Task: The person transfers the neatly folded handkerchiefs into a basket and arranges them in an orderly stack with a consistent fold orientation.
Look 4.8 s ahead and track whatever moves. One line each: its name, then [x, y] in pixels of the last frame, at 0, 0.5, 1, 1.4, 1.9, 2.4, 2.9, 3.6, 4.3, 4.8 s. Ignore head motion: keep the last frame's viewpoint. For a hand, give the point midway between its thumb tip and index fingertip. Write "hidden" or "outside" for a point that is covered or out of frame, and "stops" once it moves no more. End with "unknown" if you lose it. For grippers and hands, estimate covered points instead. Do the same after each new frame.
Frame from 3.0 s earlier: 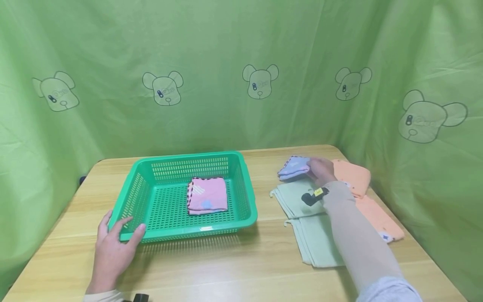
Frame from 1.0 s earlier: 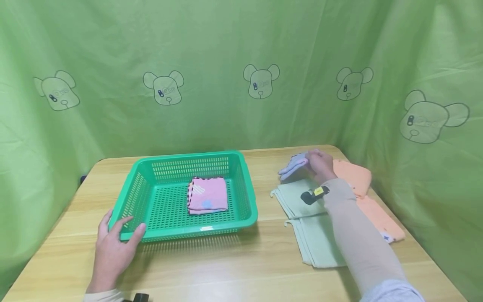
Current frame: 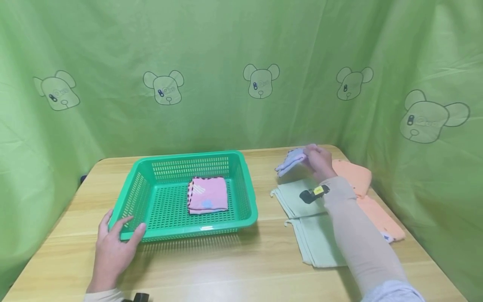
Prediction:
blue folded handkerchief with flower pattern: [291, 161] [290, 158] [289, 156] [287, 155] [284, 154] [281, 153] [278, 151] [272, 149] [266, 148] [261, 148]
right hand: [316, 148] [314, 146] [313, 144] [310, 143] [306, 142] [303, 141] [301, 140] [295, 139] [288, 138] [284, 139]

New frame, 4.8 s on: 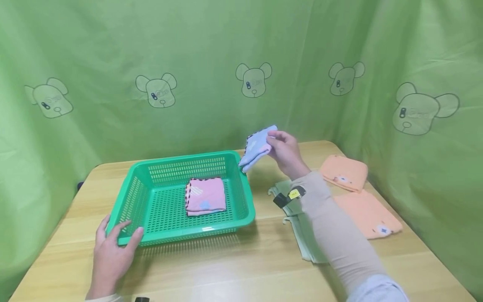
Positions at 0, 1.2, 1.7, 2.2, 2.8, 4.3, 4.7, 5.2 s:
blue folded handkerchief with flower pattern: [257, 147] [243, 150] [237, 152] [230, 155] [226, 158] [214, 164] [207, 165] [206, 168]
right hand: [278, 137] [265, 138] [258, 140] [252, 143] [247, 145] [233, 151] [227, 152] [225, 155]

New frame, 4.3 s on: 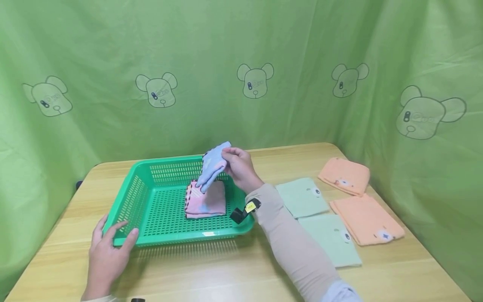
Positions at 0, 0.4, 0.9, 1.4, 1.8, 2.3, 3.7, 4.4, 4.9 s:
blue folded handkerchief with flower pattern: [214, 165] [207, 167] [206, 169] [203, 167] [202, 171] [202, 179] [202, 193] stops
right hand: [233, 152] [227, 153] [225, 156] [223, 153] [222, 158] [219, 166] [220, 181] [224, 177] [225, 173]

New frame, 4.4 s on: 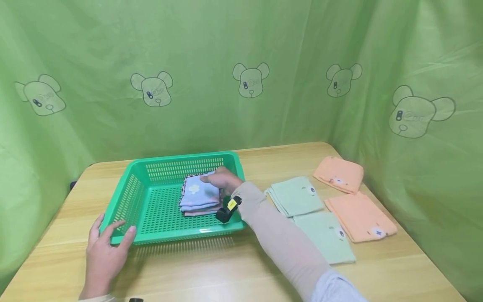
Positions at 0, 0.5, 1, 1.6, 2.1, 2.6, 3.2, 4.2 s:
light green folded handkerchief: [296, 196] [296, 196] [296, 196] [296, 196] [296, 196] [296, 196] [287, 196] [283, 181]
light green folded handkerchief: [322, 237] [322, 237] [322, 237] [322, 237] [322, 237] [322, 237] [315, 238] [306, 216]
right hand: [220, 176] [222, 172] [222, 165] [228, 156] [243, 154] [275, 165] [303, 195] [306, 185]

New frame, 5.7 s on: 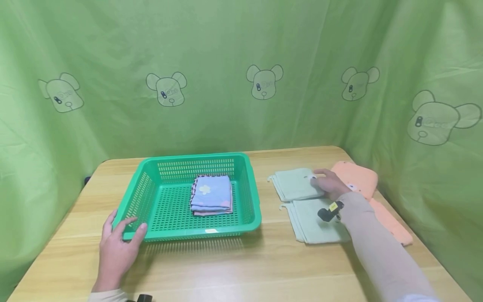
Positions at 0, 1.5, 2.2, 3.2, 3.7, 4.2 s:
light green folded handkerchief: [297, 184] [292, 179] [291, 177] [291, 172] [289, 170] [288, 167]
right hand: [323, 175] [316, 169] [314, 164] [312, 159] [311, 155] [310, 153]

